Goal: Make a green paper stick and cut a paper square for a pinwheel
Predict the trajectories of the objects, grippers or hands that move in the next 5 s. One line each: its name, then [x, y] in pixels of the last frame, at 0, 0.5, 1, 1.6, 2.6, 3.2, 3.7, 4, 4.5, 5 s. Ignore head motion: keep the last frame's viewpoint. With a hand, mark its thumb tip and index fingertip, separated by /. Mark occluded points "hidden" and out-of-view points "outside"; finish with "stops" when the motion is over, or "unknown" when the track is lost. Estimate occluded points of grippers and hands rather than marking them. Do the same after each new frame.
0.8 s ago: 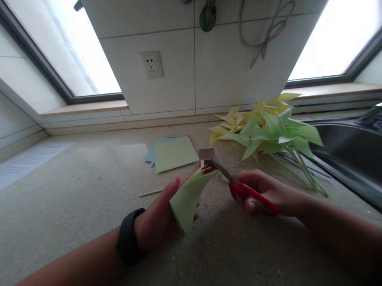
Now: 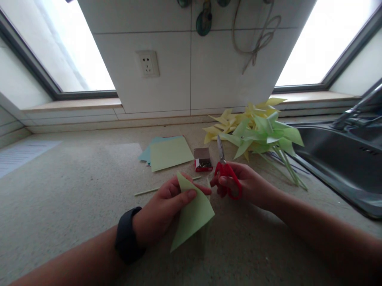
red-handled scissors: [224, 167] [226, 169] [230, 163] [226, 167] [258, 187] [245, 190] [245, 190] [252, 189] [259, 198] [258, 200]
folded green paper square: [192, 213] [200, 194] [206, 200] [212, 199] [190, 185] [184, 186] [186, 186] [191, 186] [196, 199] [198, 200]
left hand: [197, 191]/[195, 187] [189, 182]/[184, 178] [198, 198]/[194, 173] [194, 198]/[211, 200] [188, 190]/[193, 188] [188, 186]/[194, 195] [189, 187]/[193, 189] [192, 188]/[195, 183] [195, 202]/[206, 201] [194, 199]/[207, 194]
right hand: [215, 178]/[215, 178] [214, 194]/[220, 183] [218, 183]/[223, 178] [218, 189]/[216, 181] [272, 192]/[247, 196] [255, 193]/[251, 213] [254, 193]/[251, 212] [262, 193]/[248, 204] [279, 212]/[266, 214] [278, 213]/[265, 216]

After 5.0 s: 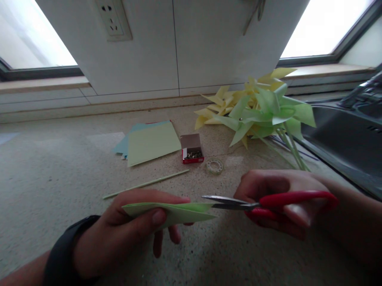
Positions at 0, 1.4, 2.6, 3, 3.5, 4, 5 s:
red-handled scissors: [263, 206] [258, 207] [257, 215] [257, 215] [257, 216] [259, 215] [255, 219]
folded green paper square: [174, 212] [173, 211] [179, 218] [178, 219] [181, 221] [185, 219] [191, 226]
left hand: [169, 211]/[189, 201] [167, 212]/[188, 200] [173, 222]/[197, 215] [173, 223]/[200, 211] [175, 229]/[195, 191] [173, 220]/[200, 205] [179, 234]/[210, 214]
right hand: [301, 236]/[272, 227] [288, 237]/[271, 222] [297, 239]/[275, 229] [291, 241]/[273, 230] [270, 241]/[272, 231] [288, 247]/[267, 232] [283, 237]/[272, 242]

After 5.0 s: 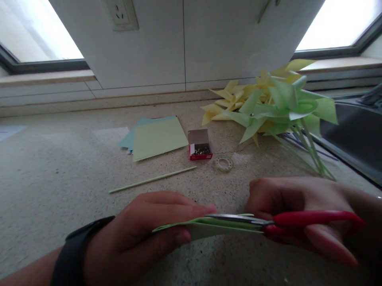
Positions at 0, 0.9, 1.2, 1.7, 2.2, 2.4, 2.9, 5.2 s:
red-handled scissors: [276, 222] [274, 224] [273, 223] [273, 225] [272, 229] [275, 231] [274, 234] [286, 193]
folded green paper square: [206, 226] [210, 227] [210, 227] [211, 228] [213, 233] [214, 236] [214, 239] [182, 193]
left hand: [192, 235]/[228, 215] [191, 231]/[226, 219] [190, 236]/[223, 212] [191, 231]/[225, 214] [196, 243]/[230, 220] [198, 245]/[231, 218] [196, 239]/[234, 217] [178, 199]/[202, 182]
right hand: [323, 247]/[294, 247] [336, 268]/[290, 253] [311, 267]/[293, 256] [305, 241]/[279, 238] [312, 262]/[293, 244] [339, 275]/[294, 247] [330, 278]/[265, 274] [338, 207]/[280, 217]

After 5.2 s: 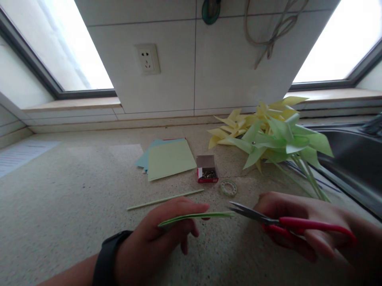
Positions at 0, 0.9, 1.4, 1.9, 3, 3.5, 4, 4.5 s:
red-handled scissors: [281, 224] [276, 221] [274, 220] [273, 220] [276, 222] [281, 235] stops
folded green paper square: [194, 218] [188, 205] [188, 203] [189, 204] [192, 211] [199, 229] stops
left hand: [191, 223]/[210, 210] [190, 207]/[205, 214] [192, 205]/[205, 210] [190, 207]/[204, 211] [195, 213]/[206, 224] [196, 233]/[214, 246] [196, 231]/[213, 245] [194, 232]/[215, 236]

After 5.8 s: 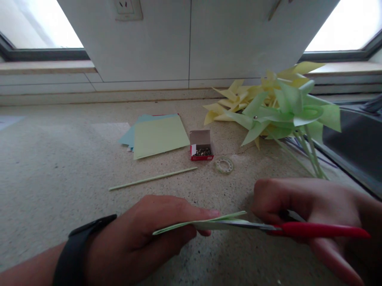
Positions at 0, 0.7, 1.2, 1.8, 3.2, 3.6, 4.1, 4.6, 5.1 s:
red-handled scissors: [283, 230] [278, 233] [276, 233] [273, 233] [264, 235] [261, 235] [269, 188] [239, 186] [242, 204]
folded green paper square: [200, 224] [203, 227] [202, 226] [207, 226] [212, 233] [211, 231] [205, 226] [210, 254] [203, 263]
left hand: [193, 232]/[223, 225] [194, 234]/[226, 229] [194, 235]/[230, 225] [199, 258]/[229, 209] [202, 256]/[235, 217] [198, 253]/[233, 216] [195, 259]/[227, 213] outside/[235, 222] outside/[238, 246]
right hand: [337, 271]/[300, 230] [330, 278]/[297, 233] unknown

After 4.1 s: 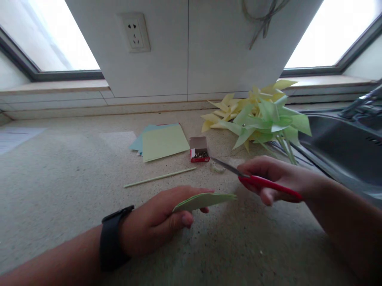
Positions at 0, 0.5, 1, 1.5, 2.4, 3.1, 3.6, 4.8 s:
red-handled scissors: [251, 180] [232, 183] [230, 192] [232, 196] stops
folded green paper square: [202, 201] [205, 218] [200, 221] outside hidden hidden hidden hidden
left hand: [195, 218]/[217, 194] [207, 250]/[221, 198] [213, 262]/[223, 213] unknown
right hand: [257, 205]/[260, 192] [244, 193]/[247, 188] [235, 209]/[231, 201] unknown

